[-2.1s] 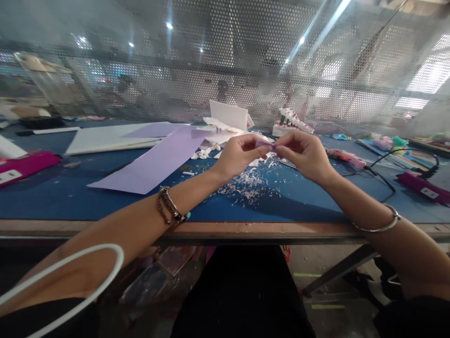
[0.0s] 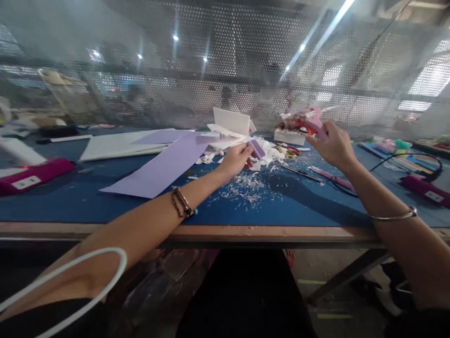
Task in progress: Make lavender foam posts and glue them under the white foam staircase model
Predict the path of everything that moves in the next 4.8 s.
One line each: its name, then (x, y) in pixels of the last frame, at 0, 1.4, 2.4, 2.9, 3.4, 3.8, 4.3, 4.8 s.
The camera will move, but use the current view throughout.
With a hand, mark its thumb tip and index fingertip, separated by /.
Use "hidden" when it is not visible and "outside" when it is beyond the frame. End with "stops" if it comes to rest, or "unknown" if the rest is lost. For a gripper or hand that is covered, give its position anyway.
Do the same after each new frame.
small lavender foam post: (257, 149) (259, 149) (250, 141) (250, 141) (259, 143) (269, 155) (271, 159) (270, 162)
pink hot glue gun: (305, 122) (292, 125) (291, 129) (317, 135) (334, 159) (338, 161) stops
left hand: (253, 146)/(256, 156) (254, 146)/(257, 154) (247, 138)/(250, 148) (247, 138)/(250, 148) (253, 140)/(258, 150) (265, 150)/(266, 160) (270, 157)/(272, 166) (269, 158)/(271, 167)
right hand: (307, 138)/(316, 134) (300, 141)/(303, 127) (299, 144)/(300, 131) (319, 144)/(330, 146) (322, 154)/(342, 156) (281, 148)/(279, 155) (274, 160)/(276, 163) (273, 161)/(274, 165)

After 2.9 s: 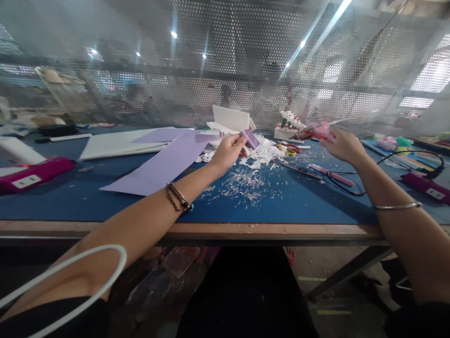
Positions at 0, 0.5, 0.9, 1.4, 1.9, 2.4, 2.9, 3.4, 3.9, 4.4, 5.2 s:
small lavender foam post: (250, 139) (259, 140) (269, 153) (271, 157) (270, 159) (270, 159) (271, 158) (271, 159) (271, 157) (272, 157) (273, 151)
pink hot glue gun: (318, 132) (334, 156) (339, 159) stops
left hand: (247, 136)/(250, 146) (253, 138)/(258, 148) (265, 148)/(266, 158) (270, 155)/(273, 163) (269, 155)/(271, 165) (271, 156)/(274, 156) (271, 158)/(271, 158) (271, 157)/(272, 157) (269, 155)/(274, 150) (268, 156)/(270, 158) (265, 146)/(267, 151)
right hand: (320, 142)/(331, 144) (322, 151)/(342, 154) (282, 146)/(279, 152) (274, 157)/(276, 161) (273, 159)/(274, 162) (272, 158)/(274, 163) (274, 157)/(275, 163) (273, 159)/(273, 163) (274, 156)/(275, 161) (276, 155)/(277, 159) (277, 156)/(274, 150)

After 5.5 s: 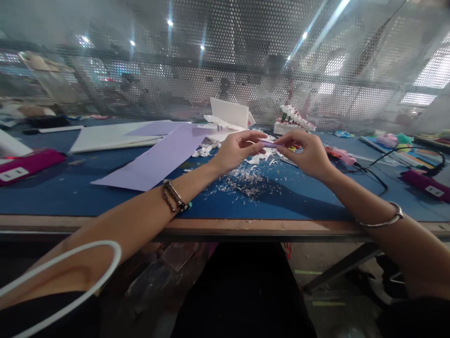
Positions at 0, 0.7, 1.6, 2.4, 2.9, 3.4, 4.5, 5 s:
small lavender foam post: (270, 145) (270, 146) (272, 149) (272, 149) (272, 149) (272, 152) (272, 162) (273, 162)
left hand: (266, 146)/(267, 138) (267, 149)/(263, 144) (270, 150)/(268, 147) (270, 152)/(267, 148) (267, 150)/(265, 148) (266, 153)/(265, 150) (268, 162)/(272, 160) (267, 161)/(271, 160)
right hand: (278, 148)/(276, 145) (277, 149)/(277, 146) (277, 149)/(273, 146) (276, 151)/(276, 149) (282, 148)/(284, 143) (289, 145)/(289, 142) (275, 169)/(276, 170) (276, 170)/(276, 169)

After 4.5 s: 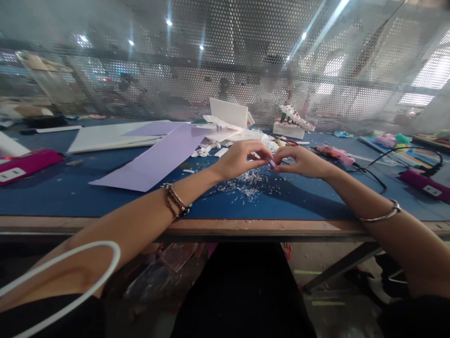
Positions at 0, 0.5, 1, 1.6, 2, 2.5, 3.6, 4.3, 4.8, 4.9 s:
small lavender foam post: (271, 162) (272, 163) (268, 164) (268, 164) (269, 166) (269, 164) (269, 166) (290, 132) (273, 161) (274, 160)
white foam staircase model: (222, 130) (222, 130) (222, 130) (222, 130) (222, 130) (222, 130) (223, 132) (262, 159) stops
left hand: (267, 163)/(271, 161) (266, 161)/(270, 160) (269, 170)/(268, 164) (266, 169)/(267, 171) (269, 171)/(266, 174) (268, 173)/(269, 176) (216, 123)/(219, 123) (258, 149)/(256, 143) (258, 148)/(253, 144) (259, 150)/(253, 145)
right hand: (274, 169)/(275, 170) (275, 170)/(275, 169) (270, 166)/(271, 165) (273, 165)/(274, 166) (272, 166)/(271, 168) (269, 168)/(268, 166) (269, 167)/(269, 169) (289, 133)/(284, 134) (272, 160)/(274, 165) (272, 161)/(273, 167)

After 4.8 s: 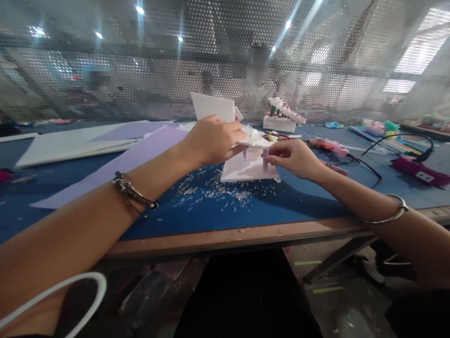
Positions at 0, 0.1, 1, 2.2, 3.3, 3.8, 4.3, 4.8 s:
small lavender foam post: (266, 159) (266, 158) (263, 165) stops
left hand: (247, 146)/(242, 141) (249, 147)/(242, 142) (252, 159)/(246, 148) (251, 158)/(246, 146) (251, 157)/(245, 148) (250, 158)/(244, 147) (251, 157)/(253, 144) (252, 157)/(251, 147)
right hand: (264, 158)/(266, 163) (264, 159)/(266, 166) (261, 171)/(262, 173) (263, 175)/(262, 174) (260, 171)/(260, 173) (258, 171)/(259, 174) (260, 171)/(262, 174) (262, 172)/(264, 175)

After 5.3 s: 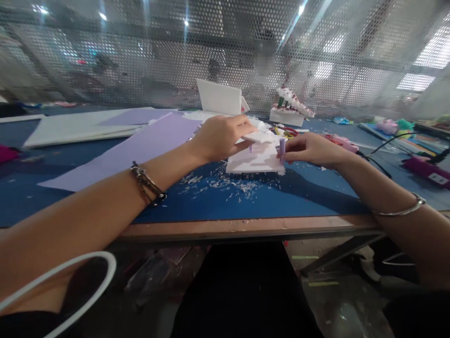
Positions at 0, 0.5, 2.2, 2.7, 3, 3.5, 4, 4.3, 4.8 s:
small lavender foam post: (283, 150) (312, 115) (270, 121) (264, 116) (264, 116) (264, 117) (265, 115) (254, 104) (246, 96)
pink hot glue gun: (340, 142) hidden (341, 113) (316, 86) (311, 91) (310, 92) (311, 92) (300, 113) (286, 124)
left hand: (254, 141)/(255, 132) (254, 147)/(258, 134) (272, 129)/(272, 126) (269, 123)/(266, 121) (269, 124)/(268, 122) (269, 124)/(267, 124) (269, 124)/(267, 122) (258, 101)/(258, 99) (247, 88)/(248, 94)
right hand: (282, 159)/(282, 162) (308, 122)/(302, 125) (339, 119)/(342, 121) (321, 114)/(328, 98) (317, 118)/(323, 97) (316, 118)/(320, 99) (319, 117)/(324, 99) (307, 128)/(318, 130) (293, 135)/(307, 142)

